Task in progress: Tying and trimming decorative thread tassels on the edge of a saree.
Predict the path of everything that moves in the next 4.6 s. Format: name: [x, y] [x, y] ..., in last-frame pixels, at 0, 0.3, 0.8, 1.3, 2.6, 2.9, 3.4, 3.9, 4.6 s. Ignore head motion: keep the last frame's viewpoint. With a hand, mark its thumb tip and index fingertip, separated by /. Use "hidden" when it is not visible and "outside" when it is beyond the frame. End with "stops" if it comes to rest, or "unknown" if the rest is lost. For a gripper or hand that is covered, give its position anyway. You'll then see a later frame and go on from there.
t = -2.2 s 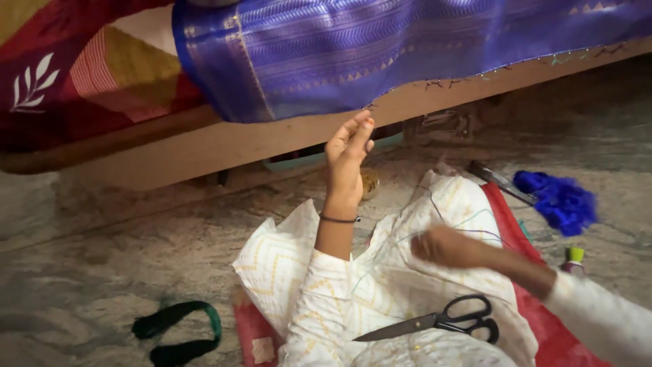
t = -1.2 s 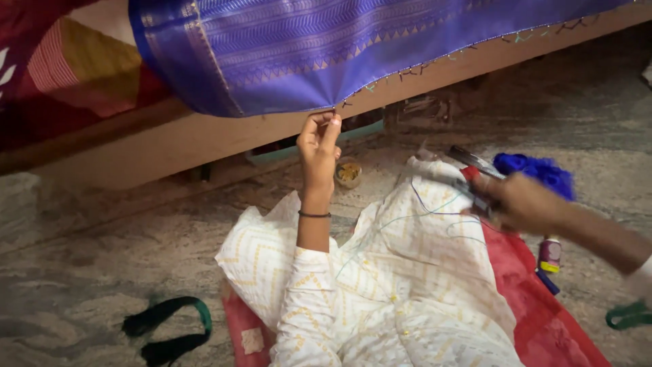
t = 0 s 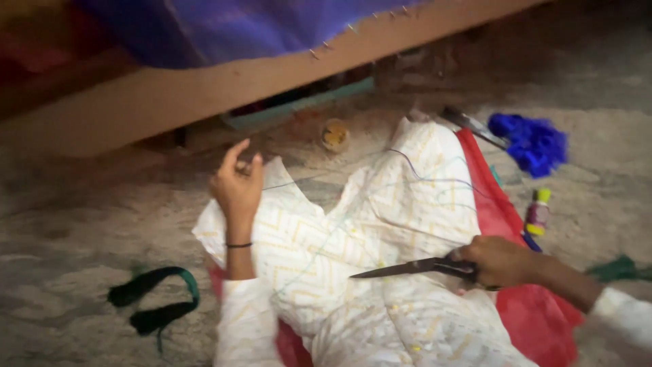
black-handled scissors: [430, 265] [431, 273] [425, 277] stops
teal thread with needle: [392, 189] [392, 189] [354, 217] [342, 214] [279, 222] [293, 232] [284, 238] [245, 235] [249, 230]
dark purple thread with needle: [395, 153] [264, 190] stops
left hand: [259, 159]/[248, 144] [341, 222]/[330, 204] [261, 203]/[264, 201] [127, 260]/[126, 263] [335, 140]/[322, 128] [343, 135]/[319, 119] [377, 138]/[382, 134] [342, 141]/[355, 134] [310, 133]/[340, 119]
right hand: [459, 285]/[454, 267] [462, 275]/[454, 272] [405, 245]/[397, 242] [517, 195]/[511, 191] [451, 175]/[448, 175] [446, 184]/[442, 186] [416, 160]/[413, 154] [364, 151]/[363, 143] [366, 163]/[367, 154]

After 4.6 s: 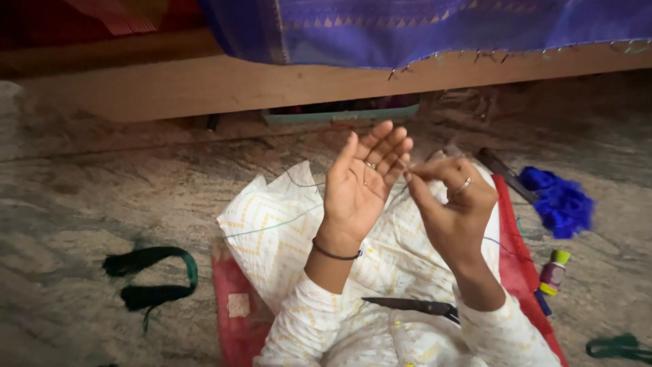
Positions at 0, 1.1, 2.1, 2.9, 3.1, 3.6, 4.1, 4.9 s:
teal thread with needle: [290, 220] [298, 219] [298, 216] [299, 214] [300, 215] [300, 215] [302, 215] [280, 233]
left hand: [356, 136]/[391, 129] [341, 130]/[396, 133] [344, 128]/[398, 132] [344, 129]/[396, 135] [343, 130]/[395, 136] [342, 131]/[395, 134] [337, 134]/[390, 136] [379, 102]/[383, 101]
right hand: [410, 178]/[413, 169] [392, 201]/[395, 196] [394, 200]/[394, 191] [391, 199]/[393, 191] [391, 200]/[391, 193] [387, 201]/[391, 192] [386, 200]/[389, 192] [394, 112]/[392, 106]

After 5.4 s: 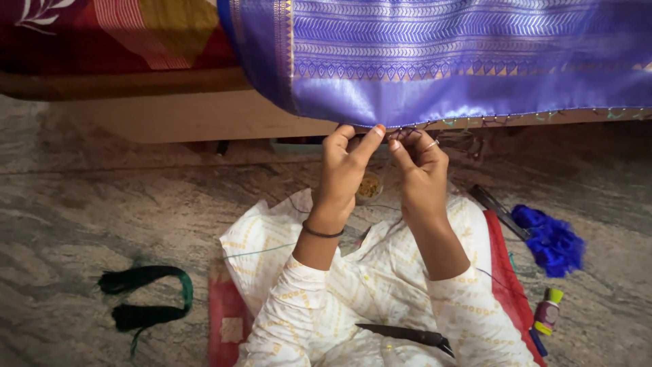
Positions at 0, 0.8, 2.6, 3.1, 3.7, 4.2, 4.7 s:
teal thread with needle: [270, 249] [266, 249] [410, 161] [395, 140] [480, 185] [463, 183] [383, 157]
left hand: [379, 130]/[381, 131] [375, 130]/[378, 132] [374, 151]/[383, 150] [370, 162]/[379, 160] [382, 137]/[391, 132] [377, 134]/[383, 132] [372, 188]/[370, 183]

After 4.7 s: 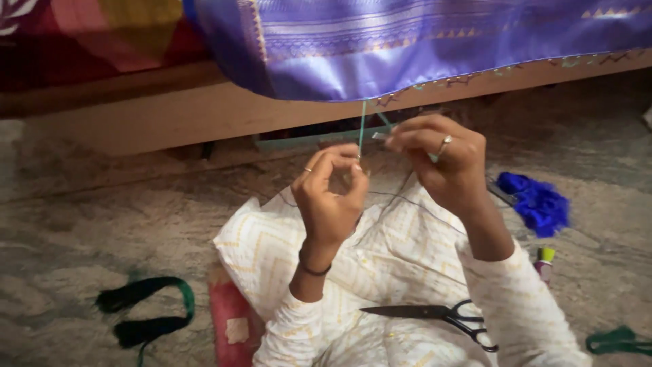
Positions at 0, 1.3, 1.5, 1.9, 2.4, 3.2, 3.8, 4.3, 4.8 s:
teal thread with needle: [363, 131] [363, 127] [360, 159] [353, 150] [368, 176] [365, 144] [349, 128] [352, 115] [424, 209]
left hand: [356, 162]/[353, 158] [354, 172]/[357, 169] [336, 167]/[339, 165] [308, 166]/[313, 164] [342, 182]/[347, 183] [331, 181]/[335, 174] [342, 130]/[348, 132] [328, 107]/[340, 127] [371, 100]/[377, 93]
right hand: [416, 136]/[406, 125] [370, 172]/[362, 163] [412, 253]/[399, 247] [545, 253]/[546, 252] [386, 295]/[369, 260] [373, 210]/[366, 191] [382, 193]/[376, 182] [369, 124]/[376, 119] [388, 103]/[385, 95]

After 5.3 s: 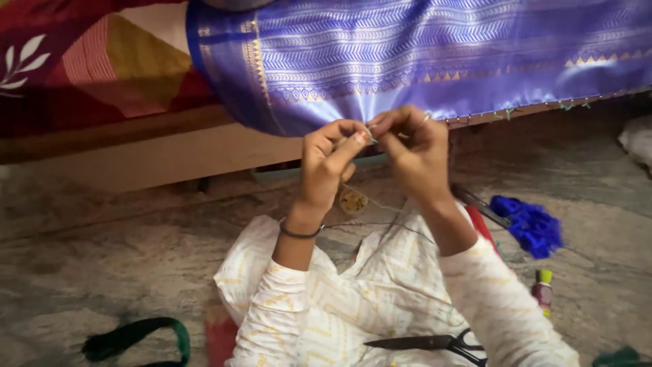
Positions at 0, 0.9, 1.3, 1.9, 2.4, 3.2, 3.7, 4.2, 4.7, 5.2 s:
black-handled scissors: [438, 344] [438, 344] [438, 344] [438, 344] [438, 344] [438, 344] [438, 344] [438, 344] [436, 336] [469, 337]
teal thread with needle: [392, 209] [353, 150] [359, 152] [405, 239] [397, 225] [363, 148] [358, 152] [357, 154] [433, 257] [445, 258]
left hand: [361, 137]/[367, 135] [346, 147]/[343, 144] [355, 149]/[354, 148] [364, 137]/[372, 141] [368, 141]/[367, 138] [343, 160]/[341, 162] [345, 162]/[344, 167] [352, 163]/[353, 165] [357, 129]/[355, 126] [355, 127]/[359, 123]
right hand: [378, 136]/[384, 127] [376, 145]/[370, 148] [377, 147]/[375, 149] [378, 159]/[373, 153] [390, 145]/[387, 137] [379, 146]/[377, 145] [379, 140]/[372, 143] [377, 157]/[379, 150] [463, 342]/[453, 333] [510, 359]/[489, 332]

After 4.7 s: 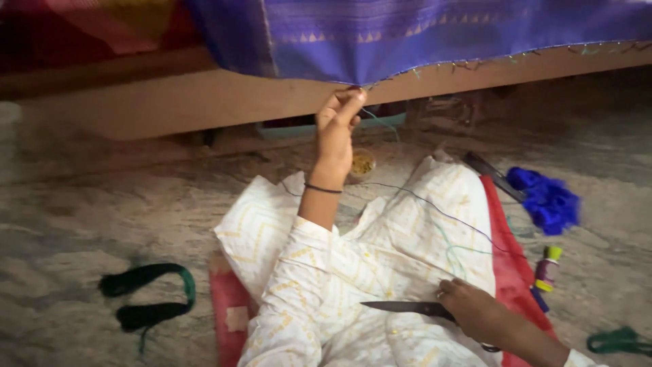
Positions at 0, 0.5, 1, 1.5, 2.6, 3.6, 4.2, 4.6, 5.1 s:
black-handled scissors: [433, 309] [466, 311] [469, 214] [460, 155] [453, 144] [432, 295] stops
teal thread with needle: [433, 224] [445, 225] [435, 225] [430, 213] [424, 216] [348, 207] stops
dark purple thread with needle: [407, 191] [407, 191] [407, 191] [407, 191] [407, 191] [407, 191] [408, 159] [409, 179] [399, 169]
left hand: [364, 96]/[363, 93] [362, 93]/[366, 90] [357, 99]/[361, 90] [354, 98]/[356, 98] [348, 107]/[350, 107] [396, 206]/[385, 178] [290, 157]/[283, 152] [288, 184]/[282, 184] [367, 145]/[347, 128]
right hand: [460, 316]/[451, 308] [506, 335]/[487, 309] [485, 248]/[497, 235] [469, 202]/[493, 187] [463, 186]/[488, 171] [477, 233]/[472, 224] [492, 221]/[489, 217] [534, 204]/[539, 204] [469, 213]/[469, 213]

